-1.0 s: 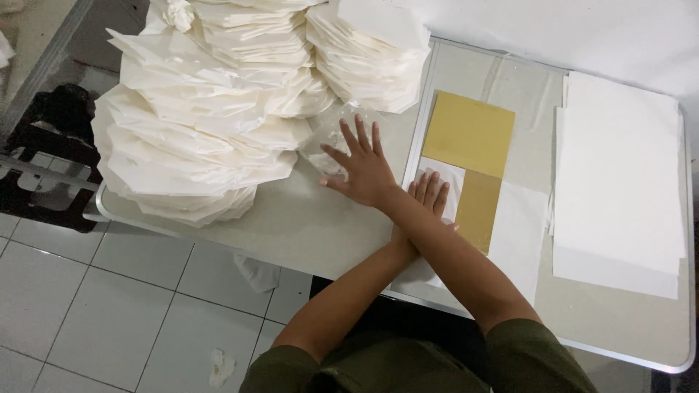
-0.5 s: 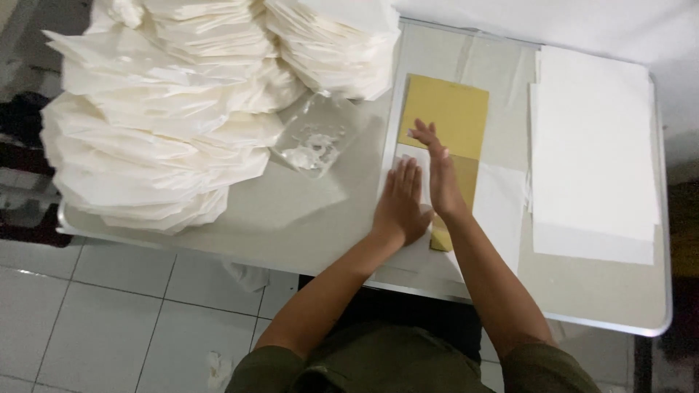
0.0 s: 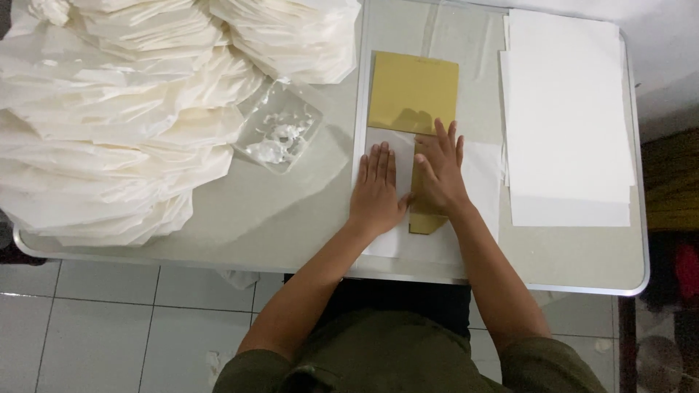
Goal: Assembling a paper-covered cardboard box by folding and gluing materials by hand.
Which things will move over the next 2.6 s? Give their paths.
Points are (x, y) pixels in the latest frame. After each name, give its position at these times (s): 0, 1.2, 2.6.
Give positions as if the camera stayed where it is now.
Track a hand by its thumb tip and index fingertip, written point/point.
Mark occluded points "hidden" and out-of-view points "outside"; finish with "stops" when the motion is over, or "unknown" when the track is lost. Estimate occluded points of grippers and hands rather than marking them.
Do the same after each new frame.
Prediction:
left hand: (411, 195)/(392, 154) (398, 182)/(394, 151) (393, 181)/(398, 144)
right hand: (419, 152)/(413, 141) (403, 160)/(411, 140) (392, 205)/(408, 171)

